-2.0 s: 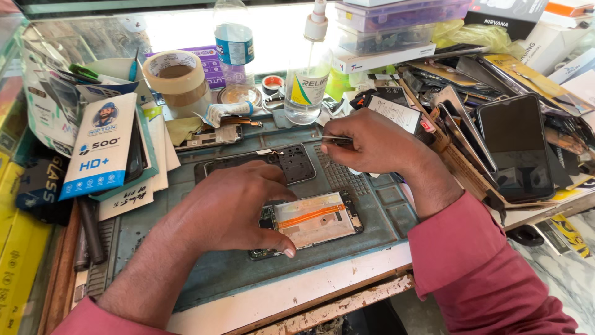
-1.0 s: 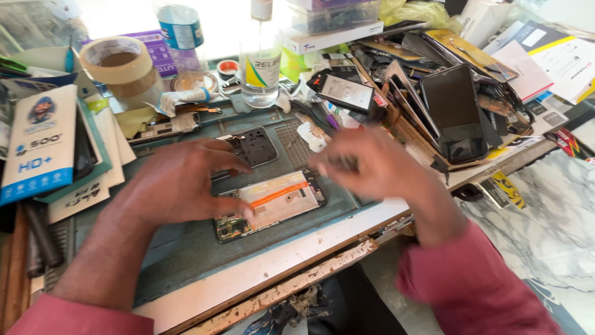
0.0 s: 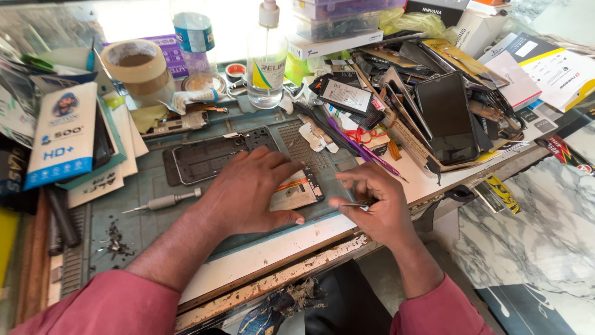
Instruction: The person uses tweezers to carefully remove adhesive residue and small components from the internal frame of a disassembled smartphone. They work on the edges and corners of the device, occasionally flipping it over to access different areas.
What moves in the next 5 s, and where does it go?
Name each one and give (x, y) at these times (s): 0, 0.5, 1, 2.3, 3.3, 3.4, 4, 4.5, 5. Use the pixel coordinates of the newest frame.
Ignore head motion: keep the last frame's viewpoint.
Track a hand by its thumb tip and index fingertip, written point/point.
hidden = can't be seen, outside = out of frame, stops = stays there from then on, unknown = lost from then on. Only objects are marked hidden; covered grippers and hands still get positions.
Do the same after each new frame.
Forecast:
metal tweezers: (358, 206) (383, 188) (375, 178) (317, 146) (336, 147) stops
left hand: (300, 222)/(299, 164) (293, 219)/(307, 171) (291, 215)/(304, 166) (287, 218)/(291, 173) (277, 197)/(278, 181) stops
right hand: (333, 206)/(337, 180) (381, 173)/(383, 164) (354, 195)/(342, 174) (322, 161)/(324, 143) (306, 140)/(307, 134) (307, 138)/(308, 132) (301, 139)/(303, 135) (306, 141)/(308, 138) (312, 148)/(315, 141)

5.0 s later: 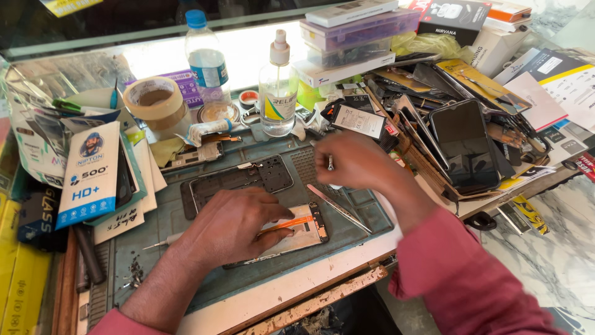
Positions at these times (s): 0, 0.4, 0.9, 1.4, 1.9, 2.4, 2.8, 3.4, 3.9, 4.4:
small thin metal pry pin: (330, 163) (332, 178) (335, 198) (319, 224) (319, 231) (319, 237) (319, 238) (321, 242) (319, 235) (319, 240)
left hand: (285, 238)/(288, 219) (294, 262)/(303, 213) (300, 262)/(309, 199) (299, 260)/(307, 207) (298, 259)/(308, 221) stops
right hand: (323, 179)/(326, 172) (341, 230)/(342, 221) (343, 194)/(343, 193) (333, 227)/(324, 222) (334, 229)/(324, 228) stops

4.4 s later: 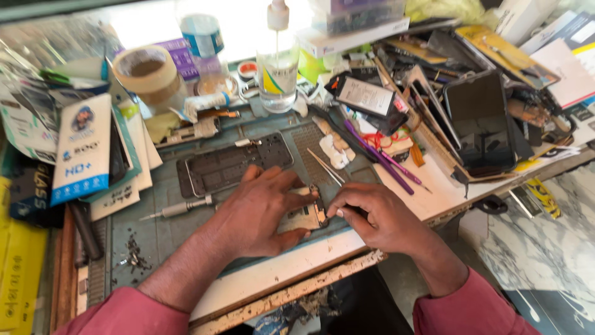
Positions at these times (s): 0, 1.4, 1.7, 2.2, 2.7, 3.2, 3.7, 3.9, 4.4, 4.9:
opened smartphone frame with orange ribbon cable: (293, 216) (292, 218) (292, 218) (291, 216) (292, 214) (270, 215) stops
small thin metal pry pin: (327, 218) (327, 216) (327, 215) (329, 210) (328, 214) (333, 201) (330, 199) (328, 200) (324, 201) (326, 210)
left hand: (304, 238)/(314, 200) (303, 238)/(312, 201) (303, 238)/(313, 201) (311, 238)/(317, 197) (317, 222)/(313, 214) (259, 218)/(252, 211) (123, 262)/(129, 251) (109, 263)/(125, 253) (238, 257)/(222, 227) (335, 278)/(309, 221)
right hand: (342, 211)/(332, 210) (343, 213)/(333, 213) (343, 212)/(334, 212) (343, 208)/(333, 206) (341, 219)/(333, 209) (346, 206)/(339, 196) (341, 206)/(334, 196) (342, 206)/(333, 197) (340, 207)/(330, 199) (340, 212)/(332, 209)

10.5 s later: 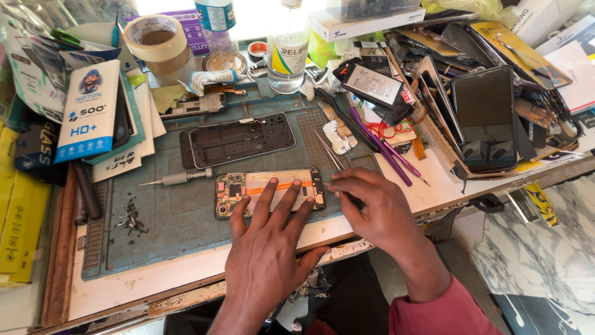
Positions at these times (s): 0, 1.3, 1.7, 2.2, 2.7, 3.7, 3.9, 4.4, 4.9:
metal tweezers: (335, 156) (335, 156) (335, 156) (335, 156) (335, 156) (355, 160) (361, 176) (354, 177) (354, 179)
opened smartphone frame with orange ribbon cable: (270, 193) (270, 193) (269, 195) (241, 188) (262, 194) (269, 194) stops
left hand: (325, 251)/(306, 200) (324, 255)/(308, 199) (321, 237)/(306, 205) (300, 234)/(297, 208) (310, 234)/(302, 207) (315, 237)/(301, 208) (327, 250)/(303, 208) (323, 251)/(308, 203) (322, 249)/(310, 204)
right hand: (337, 195)/(333, 185) (339, 212)/(344, 207) (347, 211)/(353, 214) (227, 222)/(239, 206) (336, 182)/(337, 175) (355, 164)/(358, 164) (352, 195)/(350, 173) (338, 193)/(341, 186) (335, 191)/(340, 186)

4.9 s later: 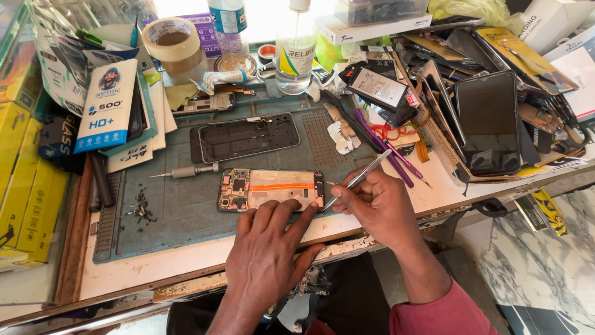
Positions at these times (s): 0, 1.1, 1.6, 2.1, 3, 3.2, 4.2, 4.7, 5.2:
metal tweezers: (356, 180) (359, 185) (366, 190) (370, 208) (377, 204) (380, 206) (377, 202) (368, 204) (367, 204)
left hand: (322, 248)/(311, 203) (322, 247)/(310, 204) (323, 247)/(310, 204) (320, 240)/(309, 211) (199, 228)/(204, 211) (128, 220)/(133, 200) (328, 250)/(315, 205) (324, 256)/(314, 204) (323, 257)/(314, 203)
right hand: (337, 191)/(343, 187) (335, 198)/(344, 195) (344, 201)/(349, 197) (350, 225)/(352, 211) (355, 213)/(356, 202) (357, 215)/(358, 204) (349, 196)/(360, 190) (345, 196)/(350, 187) (343, 192)/(348, 185)

